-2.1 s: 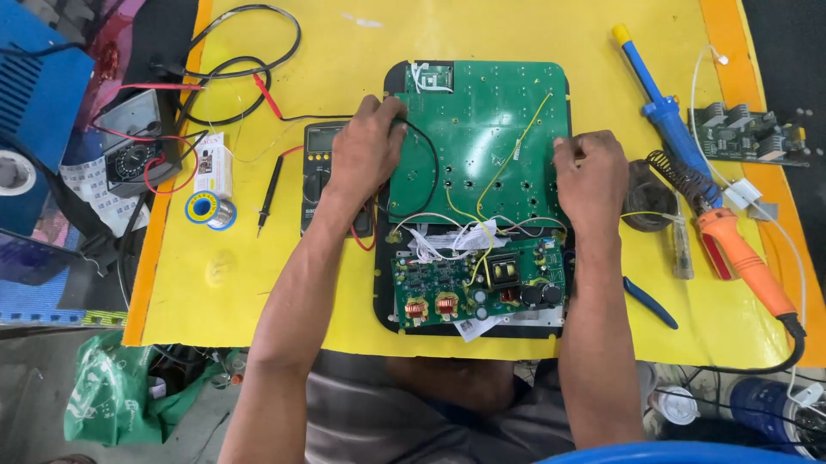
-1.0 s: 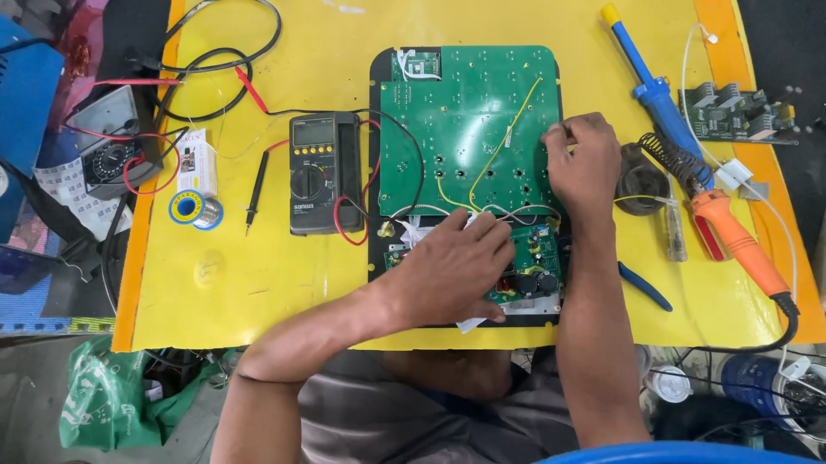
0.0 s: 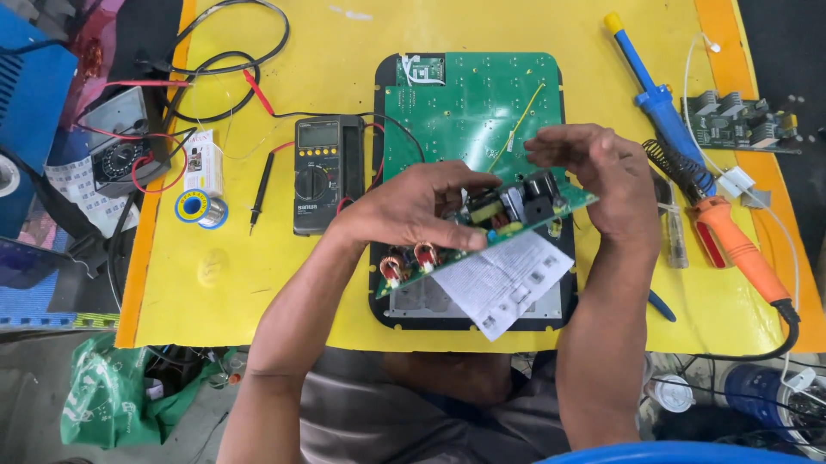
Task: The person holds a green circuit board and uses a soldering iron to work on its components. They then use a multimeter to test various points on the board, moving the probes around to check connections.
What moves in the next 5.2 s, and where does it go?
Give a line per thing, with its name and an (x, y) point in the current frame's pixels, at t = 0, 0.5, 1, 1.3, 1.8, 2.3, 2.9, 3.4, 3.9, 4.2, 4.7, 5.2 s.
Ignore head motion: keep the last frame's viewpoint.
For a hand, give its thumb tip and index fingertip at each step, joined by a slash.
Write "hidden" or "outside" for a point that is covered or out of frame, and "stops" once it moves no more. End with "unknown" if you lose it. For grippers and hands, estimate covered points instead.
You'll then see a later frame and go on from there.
narrow green circuit board: (488, 229) (466, 194) (451, 189) (445, 168) (434, 144) (436, 143) (433, 153) (432, 162) (428, 172) (428, 176) (438, 188) (440, 187)
small blue module with heatsink and wires: hidden hidden hidden (557, 209) (559, 113) (516, 130) (544, 131) (521, 151) (512, 192) (518, 209) stops
orange-handled soldering iron: (737, 242) (737, 242) (737, 242) (737, 242) (737, 242) (737, 242) (737, 242) (737, 242) (737, 242) (737, 242) (756, 278) (694, 225)
left hand: (482, 245)/(497, 179) (462, 151)/(470, 156) (448, 137)/(462, 159) (441, 119)/(458, 150) (406, 107)/(429, 116) (417, 114)/(427, 115) (415, 116)/(418, 130) (427, 128)/(431, 140) (425, 140)/(434, 149) (424, 144)/(438, 144) (438, 163)/(446, 152) (440, 166)/(450, 154)
right hand: (609, 135)/(544, 132) (543, 163)/(527, 150) (532, 194)/(529, 198) (538, 185)/(534, 197) (646, 107)/(558, 87) (526, 160)/(529, 116) (560, 148)/(560, 114) (535, 167)/(533, 130) (528, 207)/(519, 188) (616, 251)/(624, 234) (765, 277)/(763, 268) (691, 206)/(687, 209)

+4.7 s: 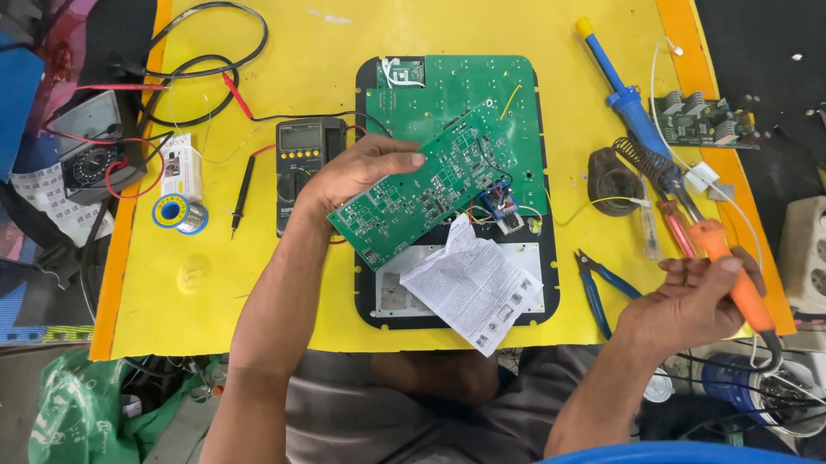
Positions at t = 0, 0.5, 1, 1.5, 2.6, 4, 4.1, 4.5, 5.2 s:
orange-handled soldering iron: (725, 264) (666, 214) (618, 177) (614, 176) (587, 201) (580, 206) (579, 208) (577, 217) (518, 241)
left hand: (421, 162)/(429, 153) (424, 165)/(433, 155) (426, 164)/(434, 151) (427, 166)/(434, 153) (427, 165)/(436, 158) (431, 165)/(403, 185) (430, 165)/(407, 184) (430, 163)/(415, 184) (425, 167)/(433, 177)
right hand: (734, 263)/(732, 255) (663, 197)/(659, 201) (607, 164)/(606, 166) (601, 161)/(604, 164) (568, 194)/(577, 185) (560, 192)/(563, 183) (561, 195)/(565, 187) (558, 212)/(565, 200) (496, 231)/(503, 219)

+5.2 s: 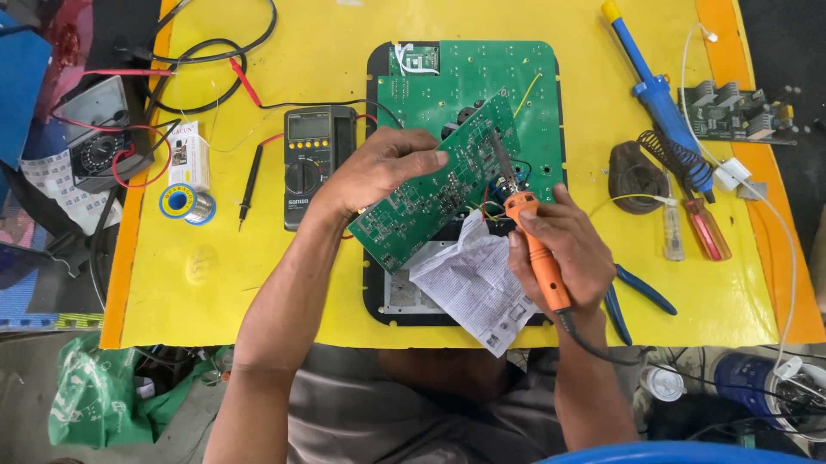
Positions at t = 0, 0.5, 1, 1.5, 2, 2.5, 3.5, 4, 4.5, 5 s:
orange-handled soldering iron: (534, 242) (519, 244) (518, 244) (520, 243) (516, 244) (554, 254) (761, 293) (766, 243) (729, 227) (729, 227)
left hand: (437, 160)/(444, 170) (437, 159)/(444, 169) (435, 158)/(439, 175) (440, 154)/(446, 172) (444, 149)/(456, 158) (442, 149)/(455, 153) (435, 149)/(443, 153) (434, 145)/(440, 151) (432, 146)/(438, 151) (425, 141)/(438, 142)
right hand: (510, 230)/(518, 218) (504, 233)/(512, 219) (504, 233)/(513, 217) (506, 231)/(516, 214) (501, 232)/(511, 218) (535, 246)/(549, 230) (793, 286)/(770, 269) (798, 212)/(760, 221) (599, 252)/(609, 257) (535, 282)/(556, 282)

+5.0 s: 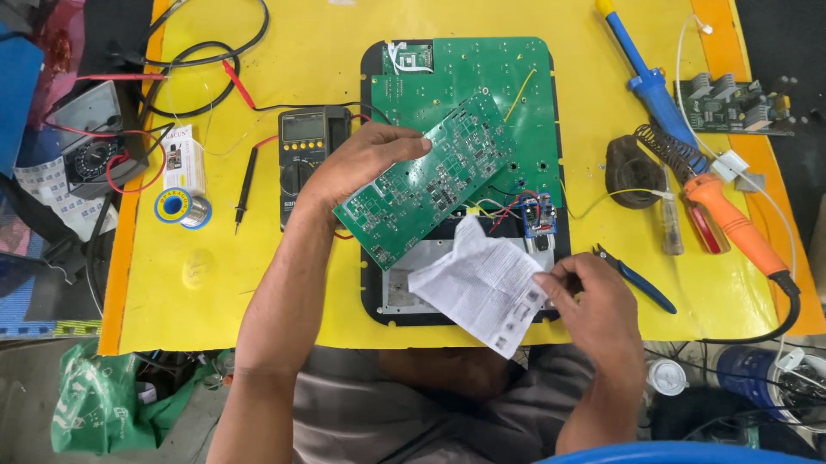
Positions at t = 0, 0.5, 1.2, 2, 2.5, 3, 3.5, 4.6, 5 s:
narrow green circuit board: (423, 179) (425, 180) (424, 180) (425, 179) (427, 180) (433, 180) (460, 164) stops
crumpled white printed paper: (480, 284) (473, 269) (563, 249) (633, 223) (658, 243) (658, 243) (658, 243) (661, 241) (623, 232)
small blue module with heatsink and wires: (538, 219) (540, 217) (650, 202) (641, 196) stops
left hand: (423, 140)/(436, 141) (424, 138)/(437, 138) (429, 143)/(437, 146) (429, 143)/(437, 148) (422, 143)/(435, 140) (417, 136)/(433, 140) (402, 158)/(420, 126) (405, 157)/(406, 127) (128, 258)/(90, 243)
right hand: (536, 280)/(557, 280) (518, 235)/(560, 207) (593, 255)/(650, 227) (581, 259)/(622, 232) (549, 205)/(559, 177) (517, 125)/(509, 127) (551, 136)/(546, 144) (597, 269)/(612, 241) (597, 261)/(602, 246)

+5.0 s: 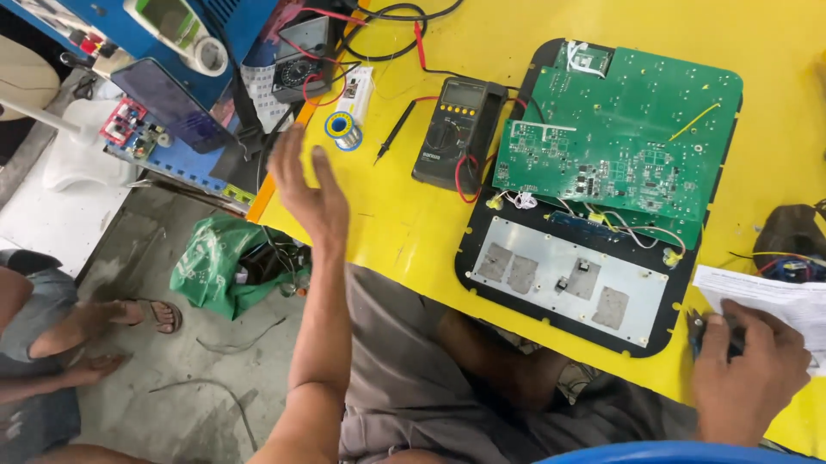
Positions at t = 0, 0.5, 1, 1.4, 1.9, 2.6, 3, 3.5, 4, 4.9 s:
narrow green circuit board: (600, 171) (600, 171) (600, 171) (600, 171) (600, 171) (600, 171) (600, 171) (600, 171) (602, 166) (620, 156)
crumpled white printed paper: (768, 299) (765, 298) (768, 301) (777, 310) (807, 318) (817, 304) (606, 320) (442, 54) (442, 41) (442, 41)
left hand: (314, 147)/(297, 125) (210, 142)/(195, 149) (214, 146)/(201, 150) (247, 171)/(221, 161) (518, 283)/(523, 264) (647, 460)/(662, 444) (603, 364)/(624, 314) (435, 79)/(378, 49) (523, 138)/(508, 140) (529, 111)/(529, 113)
right hand: (717, 321)/(730, 308) (716, 316)/(733, 308) (721, 319)/(738, 311) (716, 323)/(728, 311) (735, 333)/(765, 317) (790, 328)/(792, 334) (604, 356)/(600, 337) (746, 197)/(759, 188) (717, 184)/(699, 185) (729, 195)/(722, 187)

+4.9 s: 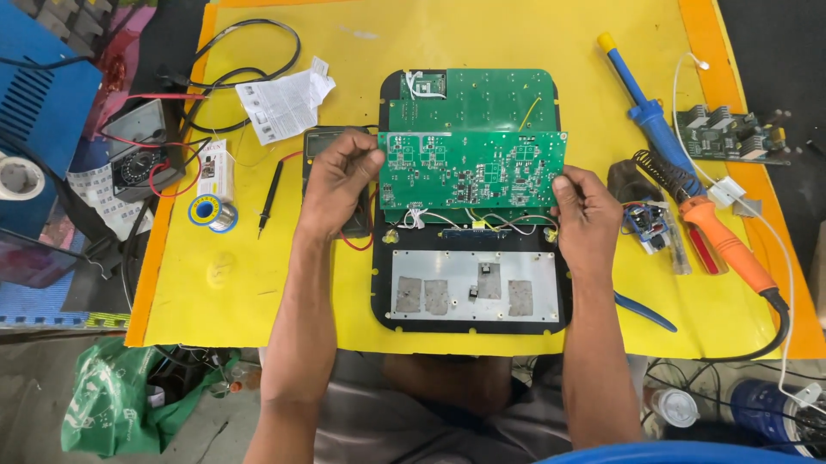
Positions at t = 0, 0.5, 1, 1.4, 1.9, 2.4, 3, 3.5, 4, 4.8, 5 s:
analog multimeter with probes: (142, 148) (142, 148) (142, 148) (142, 148) (142, 148) (142, 148) (136, 132) (69, 87) (82, 56) (284, 161) (296, 172)
left hand: (377, 156)/(378, 157) (378, 174)/(378, 160) (308, 150)/(300, 145) (368, 174)/(298, 136) (364, 169)/(300, 132) (346, 163)/(303, 143) (155, 119)/(81, 121) (116, 88)/(45, 79) (169, 127)/(1, 0) (326, 188)/(275, 140) (332, 187)/(284, 159)
right hand: (564, 178)/(557, 173) (552, 183)/(546, 184) (556, 183)/(544, 193) (556, 183)/(545, 197) (559, 178)/(547, 197) (556, 179)/(548, 199) (554, 182)/(545, 195) (556, 181)/(552, 202) (586, 162)/(585, 156) (391, 283)/(387, 279) (384, 291)/(374, 282)

